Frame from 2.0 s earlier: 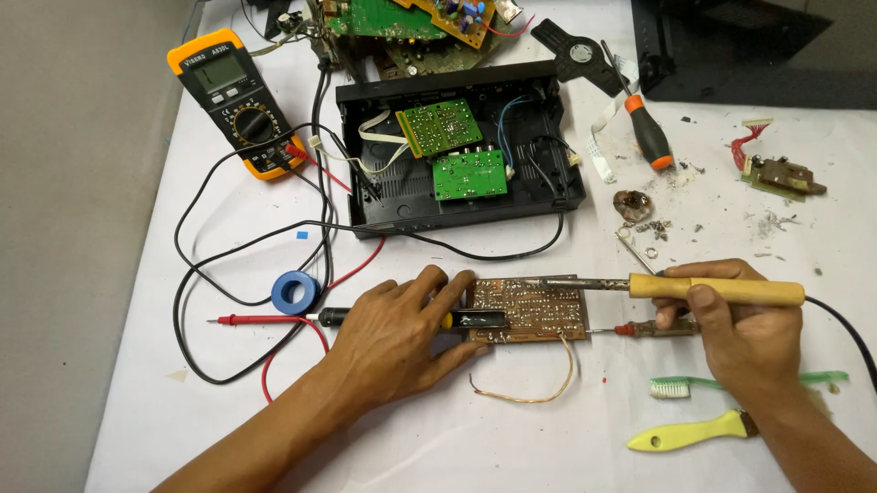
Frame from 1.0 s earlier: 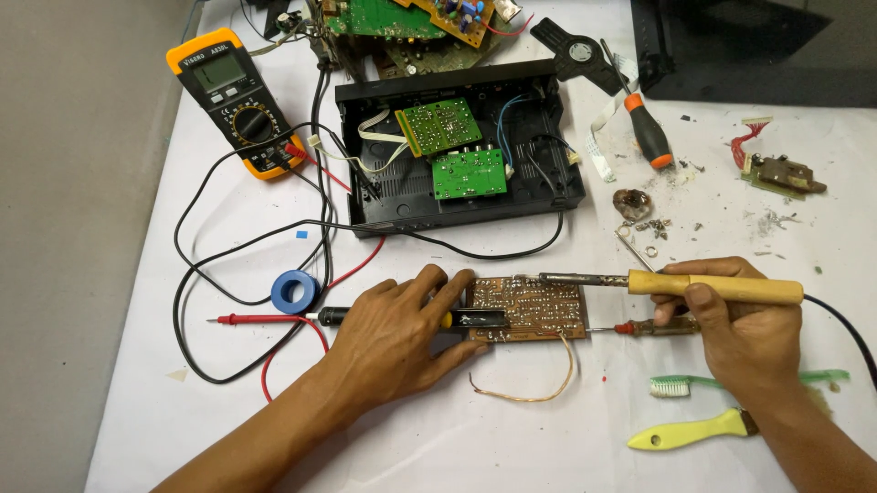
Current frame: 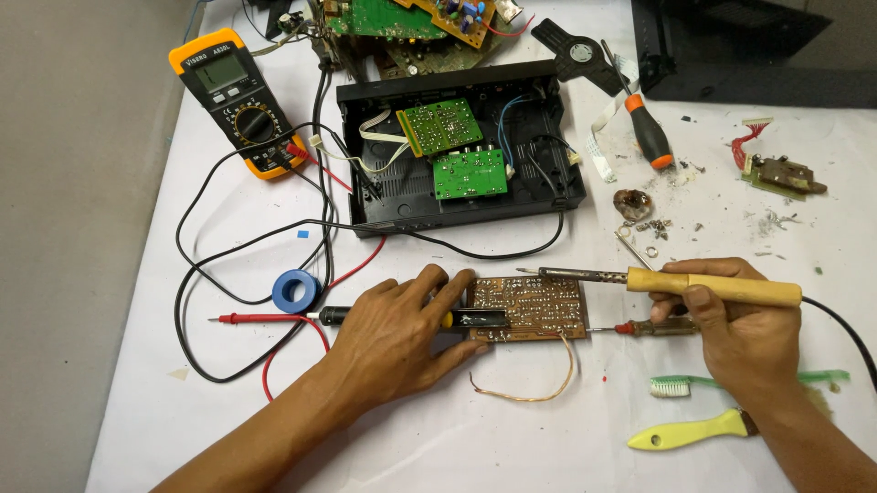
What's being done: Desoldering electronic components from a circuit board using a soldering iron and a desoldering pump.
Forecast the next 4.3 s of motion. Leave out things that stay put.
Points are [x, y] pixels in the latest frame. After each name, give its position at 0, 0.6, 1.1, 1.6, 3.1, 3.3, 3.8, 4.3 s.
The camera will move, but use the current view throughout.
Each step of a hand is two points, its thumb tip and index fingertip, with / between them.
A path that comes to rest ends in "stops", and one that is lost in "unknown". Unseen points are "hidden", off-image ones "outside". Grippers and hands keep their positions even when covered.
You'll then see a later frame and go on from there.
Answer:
soldering iron with wooden handle: [662, 282] [705, 270] [745, 261] [755, 256] [675, 288] [674, 286] [660, 295] [655, 297]
black and yellow desoldering pump: [414, 318] [417, 321] [418, 323] [418, 373] [369, 271] [328, 260] [390, 219] [397, 214]
brown circuit board with wire: [526, 310] [526, 312] [528, 316] [554, 374] [526, 324] stops
left hand: [486, 344]/[471, 277] [488, 348]/[473, 283] [489, 351]/[476, 290] [484, 367]/[506, 379] [398, 285]/[387, 236] [379, 276]/[349, 201] [388, 209]/[402, 178] [399, 220]/[403, 193]
right hand: [692, 280]/[674, 270] [756, 267]/[729, 259] [809, 248]/[768, 260] [820, 243]/[786, 259] [713, 280]/[690, 279] [717, 278]/[693, 279] [690, 289]/[675, 285] [684, 293]/[670, 287]

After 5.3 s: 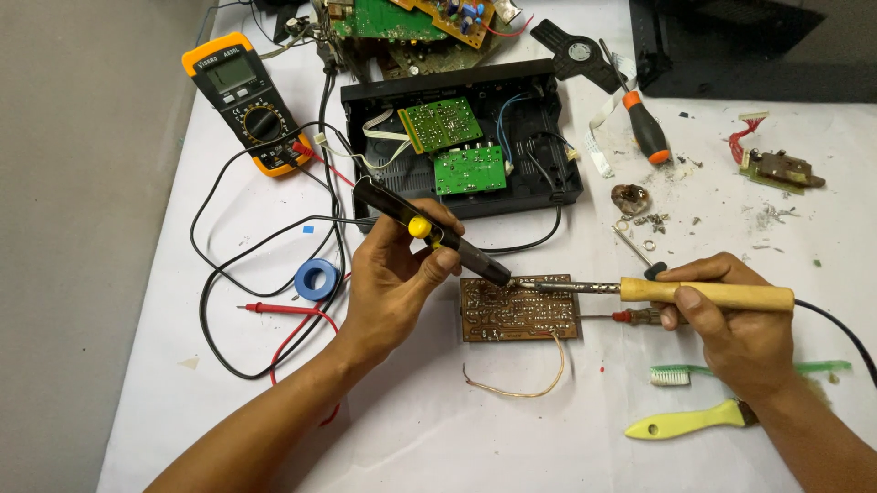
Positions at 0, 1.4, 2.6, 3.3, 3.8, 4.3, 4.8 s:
soldering iron with wooden handle: [655, 290] [656, 290] [685, 269] [668, 273] stops
black and yellow desoldering pump: [434, 233] [440, 237] [341, 204] [356, 219] [348, 226] stops
left hand: [455, 250]/[450, 224] [461, 256]/[456, 229] [265, 194]/[357, 206] [340, 209]/[370, 237] [235, 219]/[350, 246] [344, 232]/[349, 238] [343, 231]/[363, 235]
right hand: [681, 288]/[670, 280] [681, 288]/[670, 280] [721, 259]/[703, 263] [704, 265]/[688, 267] stops

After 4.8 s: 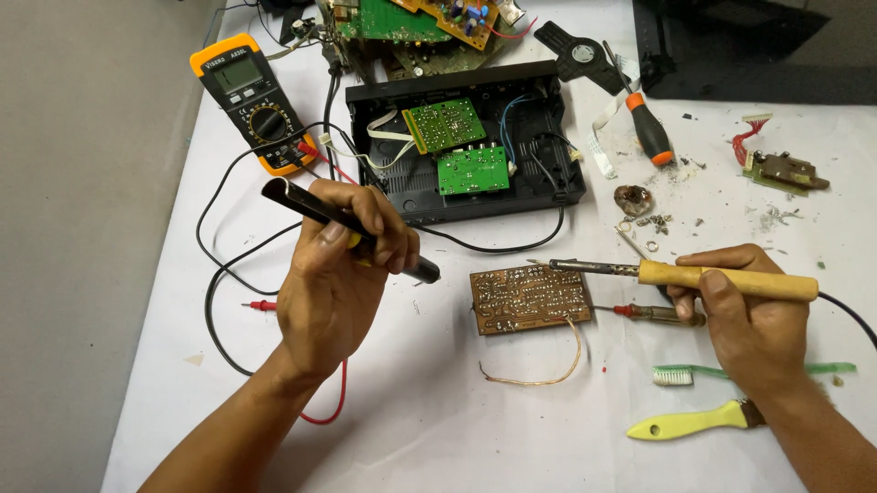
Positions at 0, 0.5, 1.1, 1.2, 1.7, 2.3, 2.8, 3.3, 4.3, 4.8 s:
soldering iron with wooden handle: [671, 275] [657, 284] stops
black and yellow desoldering pump: [352, 230] [376, 230] [395, 233] [394, 232] [405, 230] [436, 239] stops
left hand: [348, 229]/[367, 233] [381, 235]/[379, 211] [417, 242]/[386, 203] [412, 240]/[385, 208] [420, 234]/[390, 207] [460, 256]/[424, 224] [468, 260]/[435, 231] [460, 256]/[426, 228] stops
right hand: [708, 269]/[690, 267] [687, 278]/[673, 274] stops

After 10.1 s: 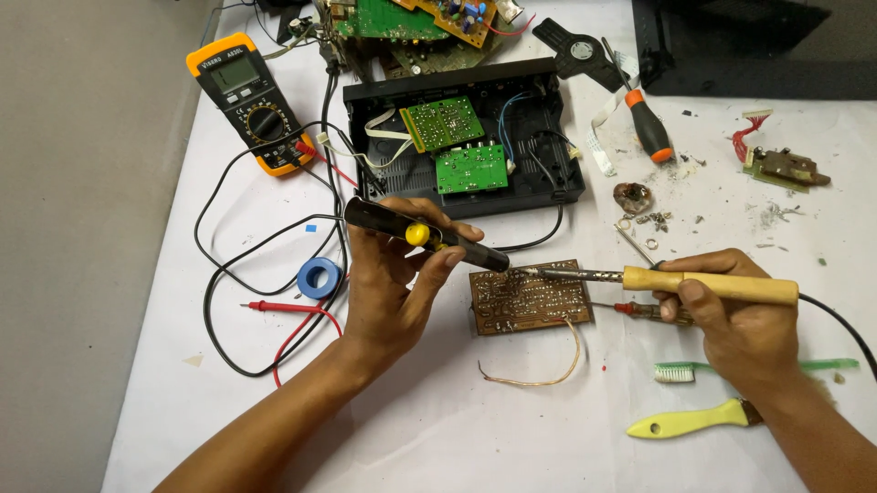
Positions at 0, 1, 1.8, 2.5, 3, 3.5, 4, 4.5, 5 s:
soldering iron with wooden handle: [658, 281] [657, 282] [656, 283] [656, 283] [656, 283] [677, 274] [676, 271] [672, 271] [652, 279]
black and yellow desoldering pump: [428, 236] [417, 230] [437, 238] [433, 236] [438, 240] [368, 214] [306, 225] [343, 231] [367, 227]
left hand: [452, 253]/[418, 222] [439, 239]/[405, 213] [460, 252]/[428, 221] [458, 251]/[424, 219] [463, 255]/[430, 222] [386, 215]/[348, 171] [185, 194]/[304, 251] [336, 228]/[360, 224] [397, 230]/[379, 190]
right hand: [686, 280]/[675, 273] [688, 281]/[675, 273] [686, 281]/[672, 273] [686, 281]/[673, 273] [685, 282]/[672, 273] [712, 269]/[695, 265] [711, 267]/[694, 262] [707, 268]/[691, 265] [682, 281]/[671, 269]

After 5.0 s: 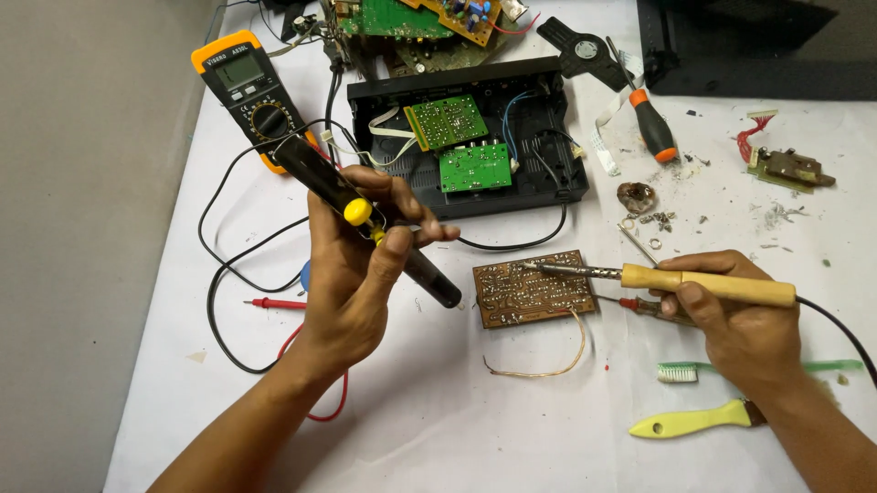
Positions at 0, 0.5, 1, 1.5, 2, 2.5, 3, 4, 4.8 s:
black and yellow desoldering pump: [371, 225] [382, 219] [417, 239] [443, 298] [437, 292] [418, 273] [424, 293] stops
left hand: [402, 228]/[384, 188] [409, 228]/[382, 181] [443, 266]/[428, 218] [501, 335]/[474, 282] [486, 338]/[473, 279] [474, 307]/[444, 261] [482, 334]/[450, 290] [479, 336]/[458, 278] [480, 338]/[468, 276]

